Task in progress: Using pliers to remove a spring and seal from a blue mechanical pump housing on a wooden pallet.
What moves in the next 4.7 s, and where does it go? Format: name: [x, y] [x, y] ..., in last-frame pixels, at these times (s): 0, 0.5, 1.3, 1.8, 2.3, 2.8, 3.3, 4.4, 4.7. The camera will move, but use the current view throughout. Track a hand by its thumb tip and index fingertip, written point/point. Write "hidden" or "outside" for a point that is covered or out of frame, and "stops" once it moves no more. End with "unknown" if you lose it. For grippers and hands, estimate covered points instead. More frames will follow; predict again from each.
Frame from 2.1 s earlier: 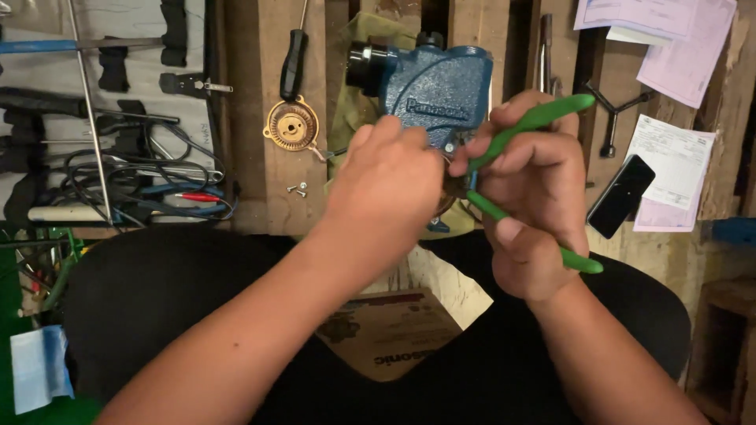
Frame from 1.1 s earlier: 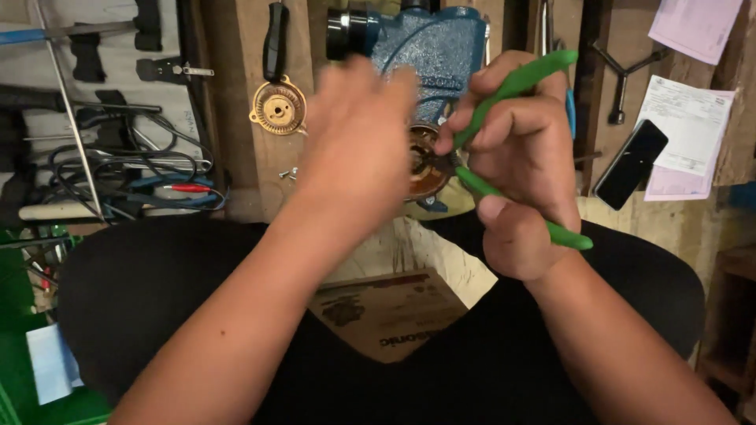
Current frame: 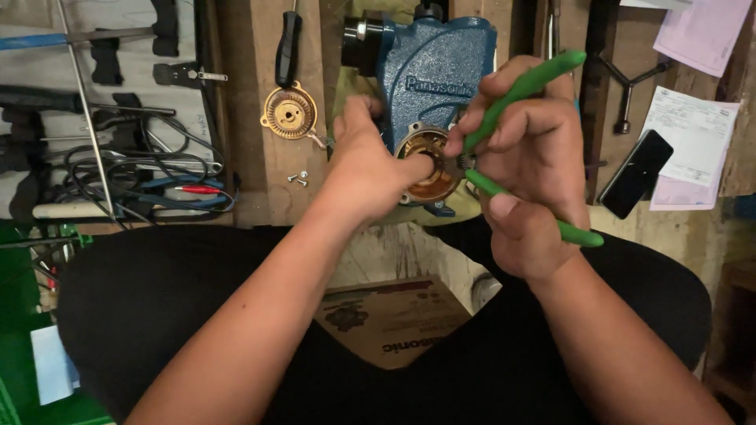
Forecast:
green-handled pliers: [496, 158] [512, 155] [496, 155] [498, 150] [498, 158] [498, 169] [498, 162] [498, 157] [505, 166]
blue Panasonic pump housing: [432, 97] [432, 97] [433, 95] [432, 95] [433, 95] [432, 96] [432, 93] [431, 87] [443, 65]
left hand: [425, 161]/[380, 111] [422, 163]/[375, 93] [412, 154]/[379, 98] [399, 159]/[389, 98] [418, 176]/[429, 162] [416, 168]/[429, 166] [420, 172]/[427, 169] [436, 153]/[448, 126] [484, 141]/[510, 110]
right hand: [493, 200]/[500, 147] [518, 196]/[534, 134] [497, 216]/[538, 115] [498, 204]/[559, 18] [505, 201]/[553, 52] [505, 221]/[571, 50] [515, 212]/[562, 41] [547, 238]/[549, 90] [495, 244]/[557, 101]

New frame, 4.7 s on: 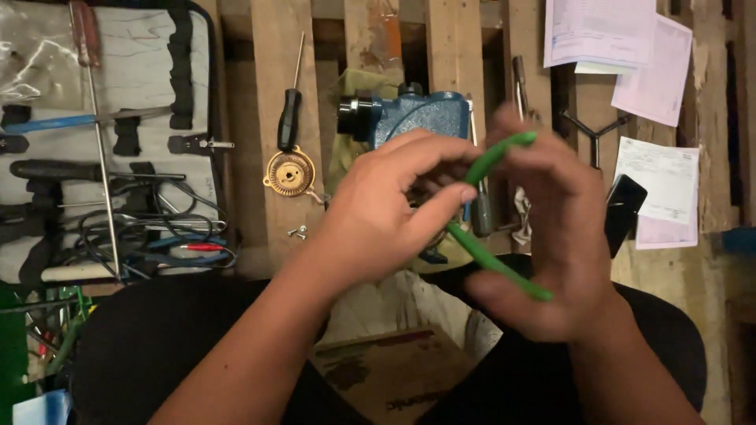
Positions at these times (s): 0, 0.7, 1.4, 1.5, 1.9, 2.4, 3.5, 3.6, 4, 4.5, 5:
green-handled pliers: [482, 210] [467, 221] [482, 214] [470, 233] [479, 209] [477, 227] [465, 245] [466, 242] [479, 229] [498, 204] [492, 234]
blue Panasonic pump housing: [423, 130] [417, 151] stops
left hand: [463, 190]/[483, 163] [410, 223]/[410, 213] [425, 199]/[396, 227] [427, 197]/[400, 227] [421, 202]/[407, 227] [417, 204]/[409, 226] [411, 226]/[411, 216] [416, 222]/[408, 218] [425, 211]/[412, 221] [410, 223]/[400, 227] [414, 223]/[399, 228]
right hand: [479, 279]/[516, 157] [436, 205]/[431, 200] [447, 198]/[443, 191] [440, 209]/[437, 201] [443, 197]/[439, 193] [439, 208]/[438, 200] [416, 248]/[442, 212] [423, 239]/[447, 208] [450, 208]/[445, 197] [468, 188]/[452, 184] [470, 219]/[457, 200]

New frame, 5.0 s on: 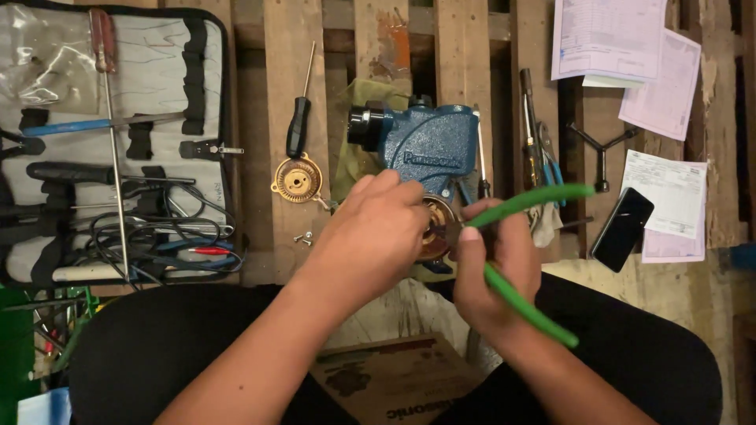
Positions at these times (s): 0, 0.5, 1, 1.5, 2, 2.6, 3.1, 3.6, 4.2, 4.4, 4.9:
green-handled pliers: [503, 247] [501, 261] [528, 235] [525, 220] [519, 229] [433, 315] [488, 266] [522, 216] [515, 269] [501, 284] [412, 312]
left hand: [424, 233]/[409, 238] [425, 221]/[414, 239] [434, 220]/[418, 234] [399, 227]/[412, 236] [407, 227]/[406, 236] [405, 230]/[404, 244] [423, 232]/[410, 237] [420, 228]/[413, 240] [421, 201]/[405, 143] [427, 209]/[414, 126] [417, 222]/[432, 121]
right hand: [481, 232]/[468, 212] [483, 240]/[473, 221] [496, 223]/[487, 209] [489, 212]/[482, 197] [487, 218]/[482, 204] [429, 279]/[422, 256] [460, 243]/[458, 226] [484, 207]/[479, 197] [482, 246]/[484, 227] [470, 261]/[469, 239] [411, 301]/[397, 285]

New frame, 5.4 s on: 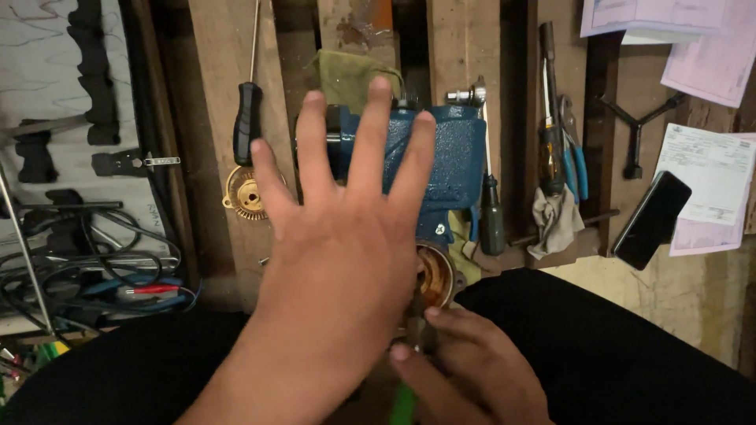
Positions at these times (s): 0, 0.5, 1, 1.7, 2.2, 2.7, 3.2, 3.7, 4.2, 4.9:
green-handled pliers: [416, 375] [444, 349] [475, 347] [513, 317] [666, 347] [588, 277] [470, 228] [481, 226] [79, 232] [46, 159]
blue Panasonic pump housing: [431, 198] [434, 199] [441, 205] [428, 189] [426, 187] [422, 191] [419, 183] [414, 185] [411, 206] [411, 206]
left hand: [374, 228]/[422, 120] [384, 236]/[419, 121] [406, 255]/[420, 123] [418, 279]/[397, 303] [419, 285]/[417, 308] [384, 278]/[367, 216] [408, 277]/[349, 178] [385, 274]/[333, 184] [75, 214]/[184, 130] [26, 128]/[85, 72]
right hand: [397, 370]/[399, 344] [429, 364]/[426, 343] [447, 337]/[446, 312] [473, 299]/[472, 268] [592, 337]/[557, 331] [536, 263]/[537, 247] [430, 267]/[460, 254] [448, 262]/[474, 239] [422, 312]/[389, 288] [429, 263]/[450, 271]

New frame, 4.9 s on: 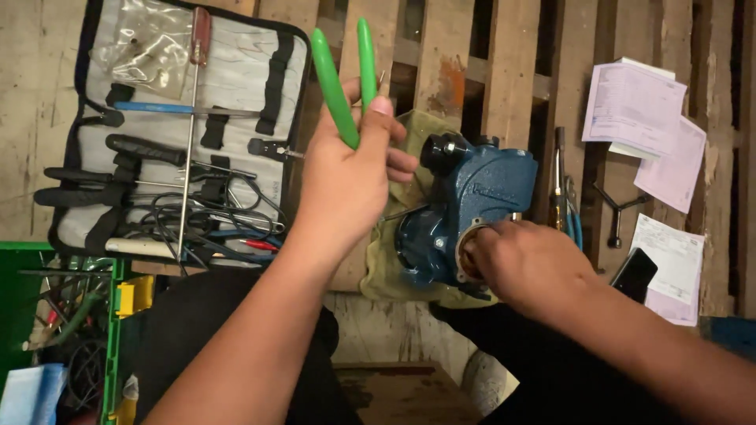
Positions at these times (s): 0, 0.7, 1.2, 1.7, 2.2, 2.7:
green-handled pliers: [352, 118] [362, 118] [365, 115] [338, 135] [543, 153] [611, 118]
left hand: [383, 100]/[377, 86] [390, 108]/[377, 78] [386, 109]/[365, 81] [362, 150]/[311, 81] [507, 202]/[572, 95] [547, 161]/[546, 88]
right hand: [485, 253]/[496, 264] [468, 266]/[489, 256] [476, 259]/[489, 256] [601, 203]/[588, 241] [570, 159]/[583, 84] [700, 110]/[696, 115]

